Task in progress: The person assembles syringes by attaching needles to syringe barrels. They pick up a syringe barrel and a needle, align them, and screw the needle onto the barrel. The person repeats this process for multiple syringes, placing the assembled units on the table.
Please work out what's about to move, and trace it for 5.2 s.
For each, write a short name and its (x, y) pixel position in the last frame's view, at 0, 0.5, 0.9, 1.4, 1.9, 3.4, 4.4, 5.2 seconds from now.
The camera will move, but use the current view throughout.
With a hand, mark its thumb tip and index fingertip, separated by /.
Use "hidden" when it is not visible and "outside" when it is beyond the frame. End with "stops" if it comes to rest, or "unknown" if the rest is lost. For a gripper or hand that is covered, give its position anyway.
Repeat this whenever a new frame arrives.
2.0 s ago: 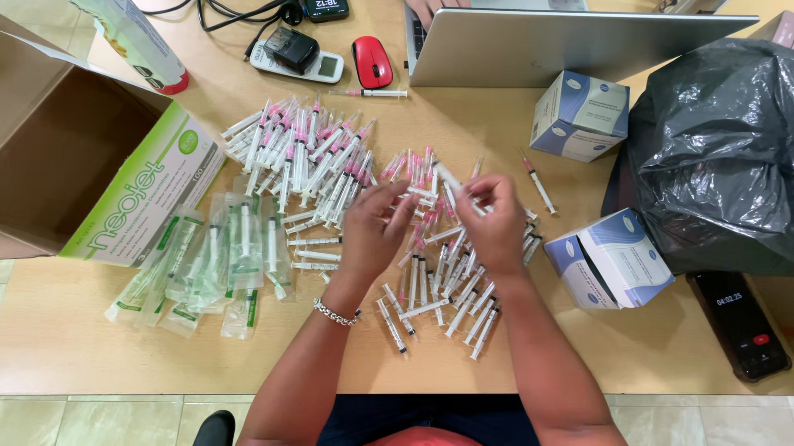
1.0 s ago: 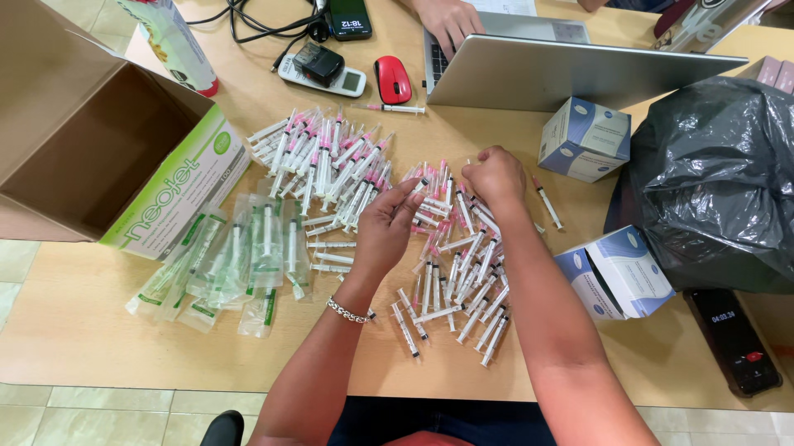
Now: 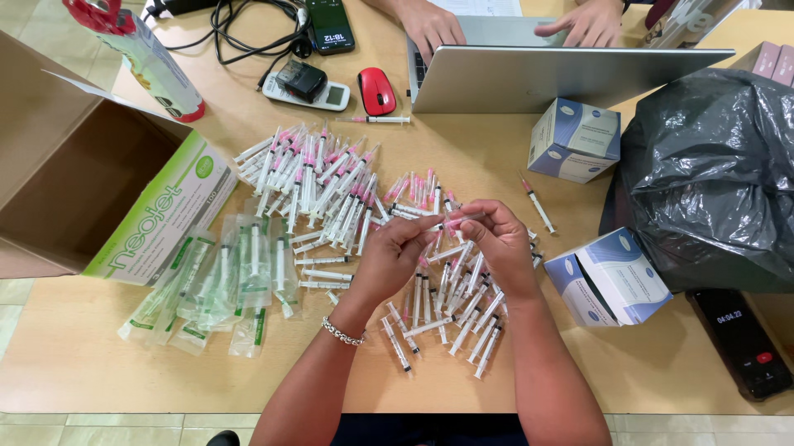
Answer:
clear syringe barrel: hidden hidden hidden hidden (466, 210) (388, 207) (420, 227) (340, 201)
pink capped needle: hidden hidden hidden hidden hidden (464, 184) (446, 220) (376, 180)
left hand: (434, 235)/(429, 244) (439, 240)/(442, 232) (338, 183)/(339, 188) (370, 196)/(365, 187) (413, 219)/(408, 204) (395, 208)/(396, 191) (418, 231)/(430, 216) (362, 204)/(375, 188)
right hand: (463, 221)/(466, 209) (456, 213)/(463, 210) (528, 195)/(532, 191) (491, 211)/(493, 205) (465, 211)/(477, 197) (469, 174)/(463, 159) (449, 218)/(446, 220) (451, 198)/(457, 186)

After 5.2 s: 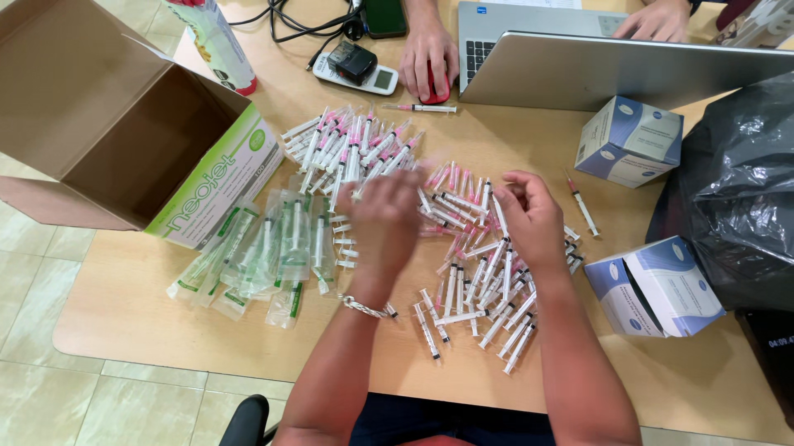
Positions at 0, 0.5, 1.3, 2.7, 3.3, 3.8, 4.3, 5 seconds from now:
pink capped needle: hidden hidden (439, 173) (467, 218) hidden hidden hidden hidden
pink capped needle: hidden hidden hidden (461, 119) (461, 119) (461, 119) (462, 121) (442, 184)
left hand: (408, 188)/(423, 173) (370, 173)/(369, 165) (418, 180)/(428, 171) (455, 219)/(467, 216) (368, 165)/(363, 153) (365, 166)/(352, 148) (378, 166)/(371, 147) (437, 189)/(440, 180)
right hand: (498, 189)/(505, 178) (432, 184)/(438, 181) (460, 206)/(463, 198) (488, 220)/(473, 214) (472, 221)/(480, 202) (484, 192)/(484, 182) (470, 125)/(470, 120) (477, 192)/(475, 187)

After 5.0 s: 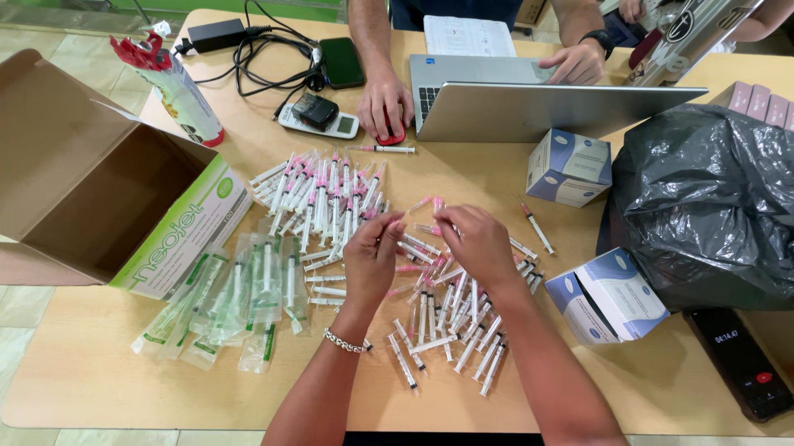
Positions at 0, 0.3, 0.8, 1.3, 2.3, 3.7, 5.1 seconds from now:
pink capped needle: (402, 218) (388, 212) (383, 211) (412, 223) (421, 251) hidden hidden
clear syringe barrel: hidden hidden hidden (451, 238) (445, 253) (322, 210) hidden
left hand: (398, 223)/(401, 214) (389, 221)/(392, 206) (383, 219)/(384, 202) (406, 232)/(413, 218) (411, 254)/(424, 254) (311, 206)/(311, 198) (435, 249)/(439, 234)
right hand: (438, 222)/(435, 218) (420, 208)/(422, 212) (420, 245)/(418, 237) (455, 241)/(445, 226) (450, 251)/(438, 246) (423, 211)/(424, 213) (478, 234)/(478, 228)

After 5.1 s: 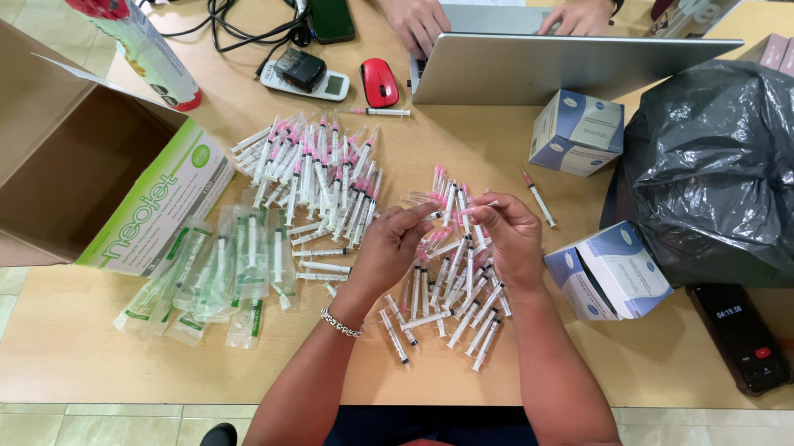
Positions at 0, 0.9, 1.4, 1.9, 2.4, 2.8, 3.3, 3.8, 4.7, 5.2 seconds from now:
clear syringe barrel: hidden hidden (507, 213) (507, 213) (507, 213) (506, 210) (430, 215) (409, 212) (431, 227) (366, 202)
pink capped needle: hidden hidden hidden hidden hidden hidden hidden hidden (454, 224) (405, 176)
left hand: (430, 223)/(435, 207) (437, 228)/(451, 203) (351, 191)/(362, 178) (363, 193)/(364, 181) (396, 198)/(389, 187) (394, 198)/(388, 189) (432, 214)/(441, 204) (424, 210)/(419, 193) (428, 230)/(442, 219) (387, 197)/(395, 191)
right hand: (476, 208)/(476, 200) (470, 204)/(468, 209) (531, 199)/(530, 188) (524, 207)/(521, 202) (525, 204)/(522, 200) (505, 217)/(508, 209) (427, 230)/(441, 217) (505, 216)/(513, 213) (453, 219)/(449, 217) (479, 202)/(479, 193)

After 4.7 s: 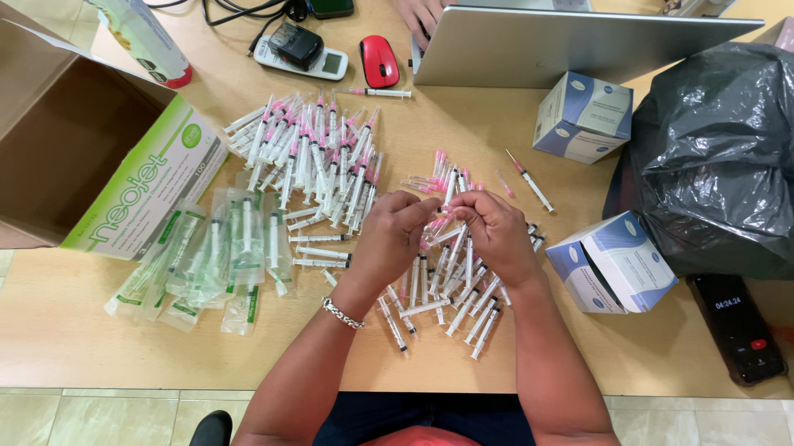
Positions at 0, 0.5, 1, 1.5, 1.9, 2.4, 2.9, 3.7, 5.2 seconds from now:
clear syringe barrel: (431, 212) (364, 185) hidden hidden hidden hidden hidden hidden hidden
pink capped needle: (454, 209) (405, 158) hidden hidden hidden hidden hidden hidden hidden
clear syringe barrel: hidden hidden hidden hidden hidden hidden (444, 200) (427, 213) hidden
left hand: (427, 215)/(442, 204) (386, 181)/(394, 174) (349, 169)/(351, 168) (371, 176)/(371, 174) (409, 195)/(408, 185) (402, 185)/(404, 182) (400, 184)/(401, 184) (410, 187)/(412, 188) (301, 158)/(316, 157)
right hand: (454, 204)/(449, 202) (481, 186)/(481, 178) (515, 191)/(522, 179) (518, 193)/(522, 181) (504, 184)/(507, 182) (472, 213)/(488, 198) (447, 206)/(438, 190) (434, 213)/(421, 211) (455, 189)/(469, 188)

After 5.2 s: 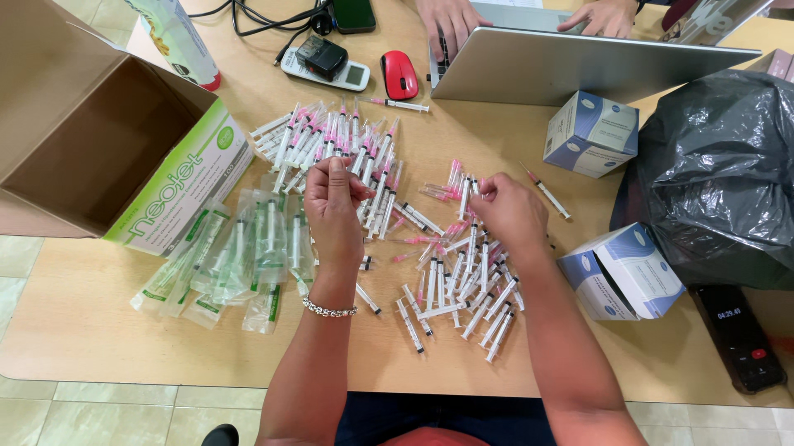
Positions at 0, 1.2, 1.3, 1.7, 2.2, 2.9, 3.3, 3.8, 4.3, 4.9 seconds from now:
clear syringe barrel: hidden (395, 176) (403, 180) (437, 203) (442, 211) (359, 164) hidden hidden hidden hidden
pink capped needle: hidden hidden (435, 189) (487, 193) (475, 209) (389, 135) hidden hidden hidden hidden
clear syringe barrel: hidden hidden hidden (469, 195) (469, 195) (469, 195) (466, 194) (476, 192) (430, 210) (426, 195)
left hand: (333, 163)/(346, 162) (399, 177)/(401, 161) (409, 186)/(410, 168) (436, 209)/(446, 195) (441, 215)/(450, 202) (363, 170)/(372, 156) (355, 165)/(353, 153) (409, 184)/(412, 169) (417, 190)/(429, 195) (430, 193)/(430, 186)
right hand: (472, 198)/(484, 197) (433, 201)/(435, 190) (435, 201)/(436, 187) (488, 195)/(495, 189) (471, 207)/(469, 201) (512, 186)/(506, 181) (459, 203)/(459, 192) (475, 202)/(475, 183) (424, 228)/(426, 206) (493, 195)/(501, 190)

